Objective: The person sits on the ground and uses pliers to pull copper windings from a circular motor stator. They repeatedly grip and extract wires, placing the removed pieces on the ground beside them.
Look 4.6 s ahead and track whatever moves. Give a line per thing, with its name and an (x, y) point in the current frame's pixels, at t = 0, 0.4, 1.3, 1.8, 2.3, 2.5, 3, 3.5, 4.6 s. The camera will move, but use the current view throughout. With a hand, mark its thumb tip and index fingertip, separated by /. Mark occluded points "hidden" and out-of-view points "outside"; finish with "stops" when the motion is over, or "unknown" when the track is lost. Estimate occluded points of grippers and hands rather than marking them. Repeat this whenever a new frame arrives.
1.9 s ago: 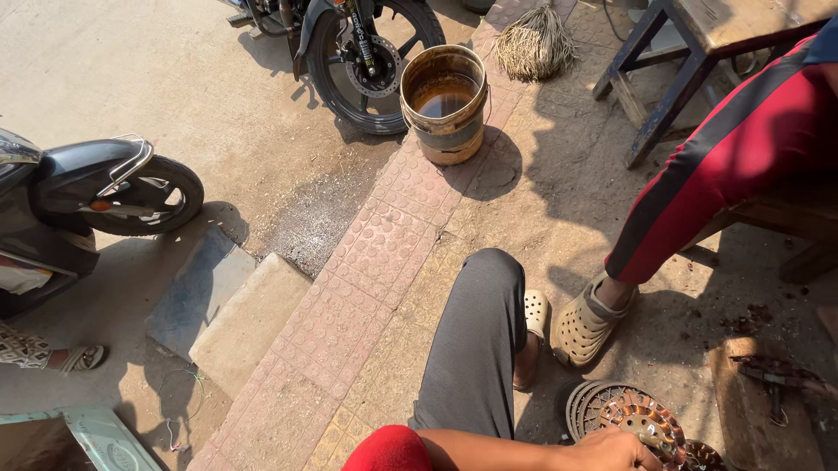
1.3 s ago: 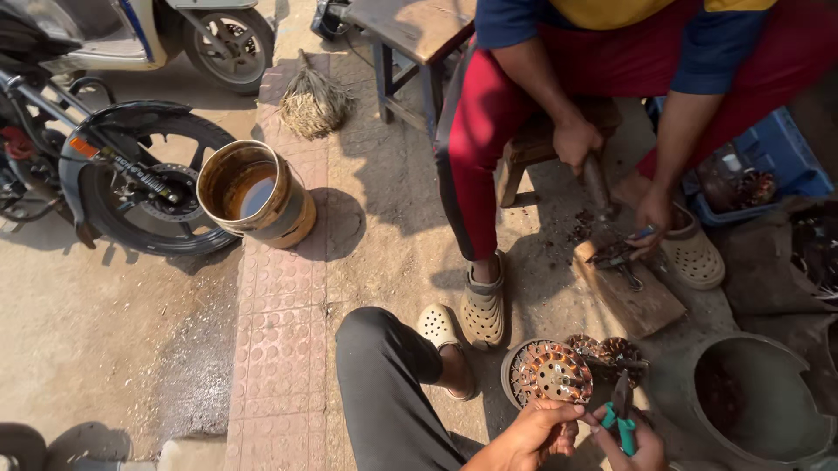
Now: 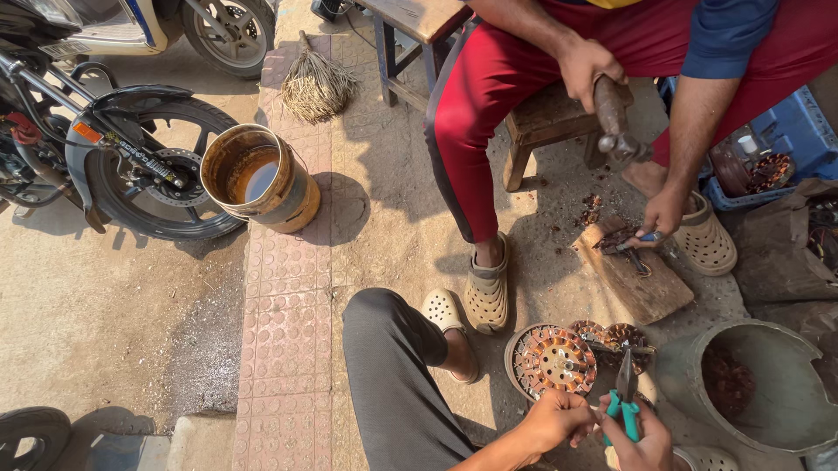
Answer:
green-handled pliers: (625, 396) (642, 401) (598, 410) (606, 421) (567, 431) (742, 427) outside (604, 443) (593, 442)
large copper-wound stator in round housing: (553, 362) (553, 362) (553, 362) (553, 362) (553, 362) (553, 362) (553, 362) (554, 379) (542, 382)
left hand: (595, 415)/(593, 430) (587, 405)/(596, 412) (578, 423)/(580, 428) (587, 435)/(589, 435) (530, 418)/(530, 414) (522, 385)/(529, 388) (503, 358)/(509, 358) (528, 364)/(525, 358) (549, 363)/(533, 337)
right hand: (601, 419)/(604, 398) (612, 413)/(619, 401) (593, 418)/(600, 403) (597, 428)/(604, 410) (594, 452)/(600, 432) (706, 442)/(721, 438) outside outside outside/(628, 458)

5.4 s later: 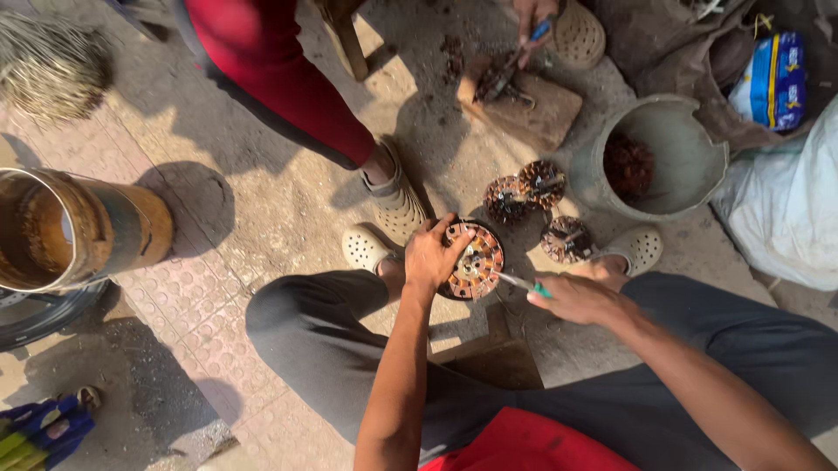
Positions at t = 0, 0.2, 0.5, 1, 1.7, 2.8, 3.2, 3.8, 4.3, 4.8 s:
green-handled pliers: (529, 285) (531, 289) (521, 271) (531, 280) (522, 296) (526, 307) (528, 304) stops
left hand: (472, 233)/(452, 215) (470, 224)/(450, 207) (472, 223)/(449, 207) (462, 213)/(444, 210) (456, 221)/(438, 218) (468, 237)/(433, 224) (472, 237)/(439, 224) stops
right hand: (532, 300)/(539, 305) (521, 296)/(527, 314) (526, 281)/(543, 289) (525, 292)/(546, 302) (527, 316)/(541, 299) (549, 312)/(518, 322) (535, 332)/(536, 336) (544, 317)/(536, 297) (542, 319)/(533, 334) (541, 306)/(531, 279)

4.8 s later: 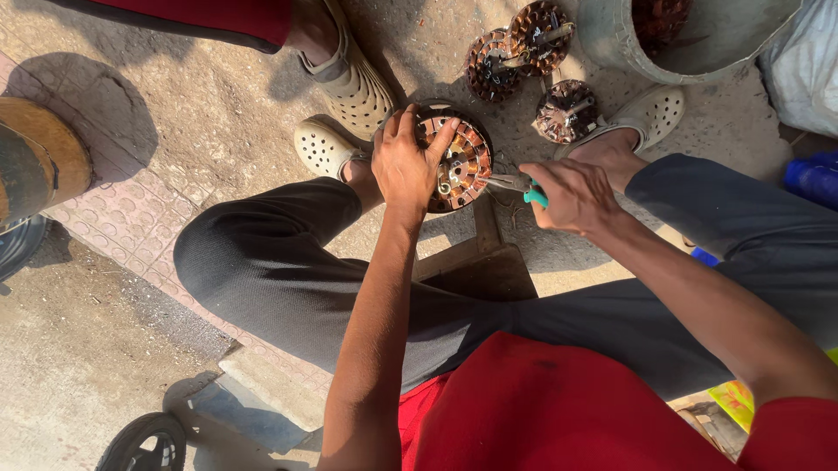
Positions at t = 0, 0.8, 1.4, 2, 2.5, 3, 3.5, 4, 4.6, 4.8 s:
green-handled pliers: (524, 187) (522, 181) (517, 181) (516, 174) (526, 170) (523, 170) (510, 145) (505, 142) (533, 152) (526, 152)
large copper-wound stator in round housing: (445, 158) (447, 159) (449, 160) (445, 154) (449, 153) (446, 155) (439, 145) (437, 144) (445, 139) (446, 137)
left hand: (456, 123)/(411, 108) (455, 120)/(412, 106) (455, 121)/(411, 106) (453, 115)/(411, 101) (455, 113)/(414, 99) (454, 114)/(412, 99) (445, 99)/(406, 85) (443, 97)/(406, 85) (452, 96)/(412, 86) (454, 95)/(414, 84)
right hand: (535, 192)/(523, 162) (522, 194)/(515, 176) (522, 191)/(522, 177) (517, 189)/(521, 178) (559, 179)/(530, 156) (557, 177)/(544, 171) (549, 149)/(522, 137) (544, 138)/(522, 132) (551, 193)/(530, 170) (550, 175)/(543, 134)

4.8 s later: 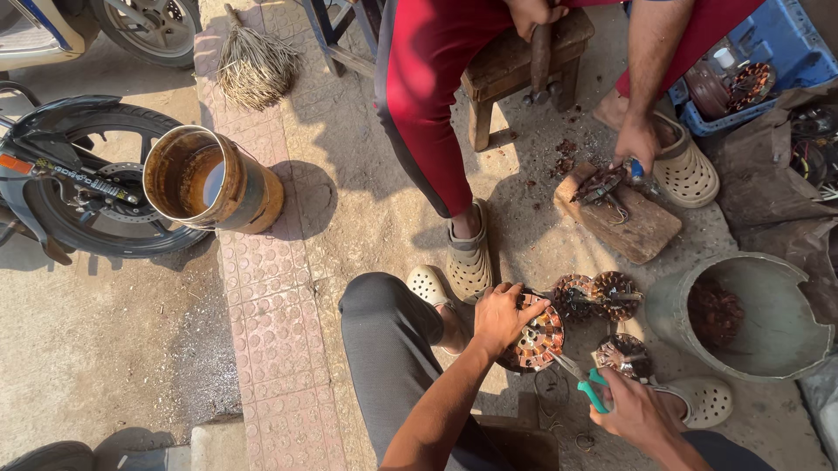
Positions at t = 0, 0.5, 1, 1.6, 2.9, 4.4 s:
green-handled pliers: (584, 381) (579, 395) (580, 403) (572, 409) (573, 425) (579, 419)
large copper-wound stator in round housing: (528, 331) (530, 333) (530, 336) (526, 342) (528, 348) (529, 350)
left hand: (547, 305)/(519, 286) (543, 302)/(520, 286) (544, 303)/(521, 290) (541, 310)/(518, 294) (551, 329)/(523, 303) (550, 325)/(522, 311)
right hand: (600, 411)/(602, 373) (584, 434)/(581, 403) (577, 426)/(576, 416) (577, 438)/(584, 402) (594, 439)/(594, 418) (591, 449)/(592, 425)

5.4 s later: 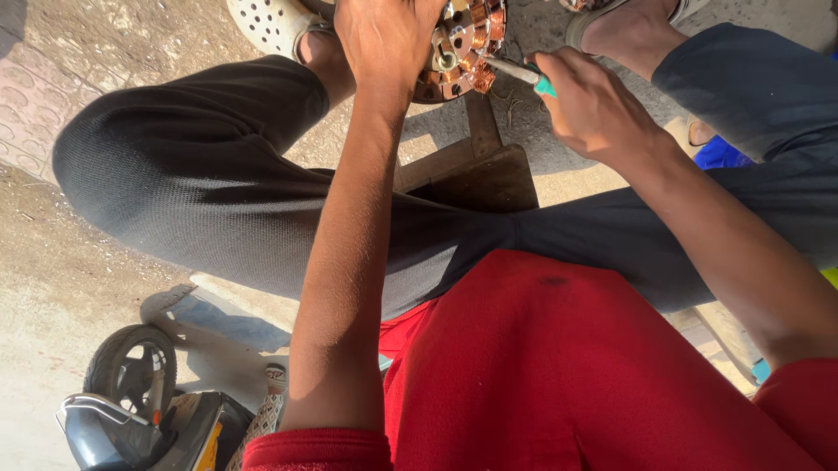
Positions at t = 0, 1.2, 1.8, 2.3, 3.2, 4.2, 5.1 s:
green-handled pliers: (529, 76) (519, 57) (518, 92) (523, 71) (530, 77) (510, 119) (522, 93)
small copper wire coil: (481, 79) (469, 80) (464, 70) (463, 72) (461, 69) (486, 51) (499, 38)
right hand: (543, 97)/(538, 61) (558, 57)/(552, 47) (555, 141)/(529, 104) (571, 81)/(547, 19) (568, 78)/(552, 30) (517, 101)/(481, 135) (510, 113)/(487, 99)

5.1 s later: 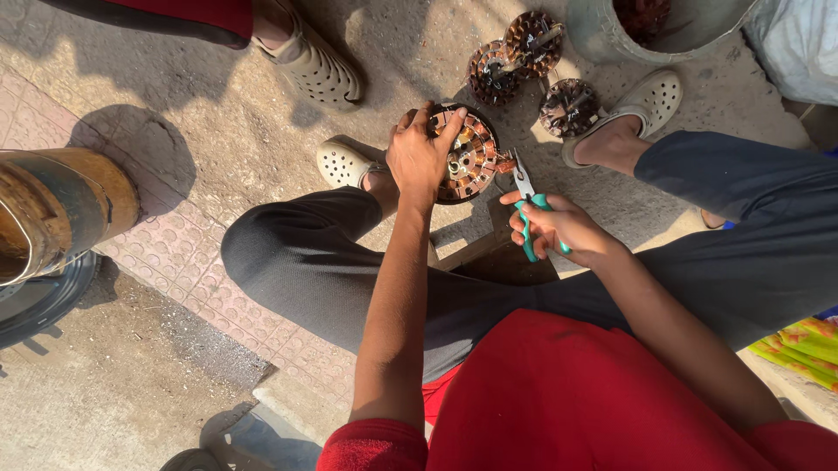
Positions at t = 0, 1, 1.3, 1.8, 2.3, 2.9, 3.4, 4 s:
green-handled pliers: (529, 199) (637, 81) (578, 125) (520, 214) (518, 213) (523, 206) (523, 216) (521, 213)
right hand: (521, 213)/(503, 207) (616, 87)/(610, 80) (573, 150)/(554, 140) (522, 228)/(509, 232) (516, 223)/(509, 232) (515, 215)/(522, 227) (522, 224)/(515, 233) (518, 216)/(502, 234)

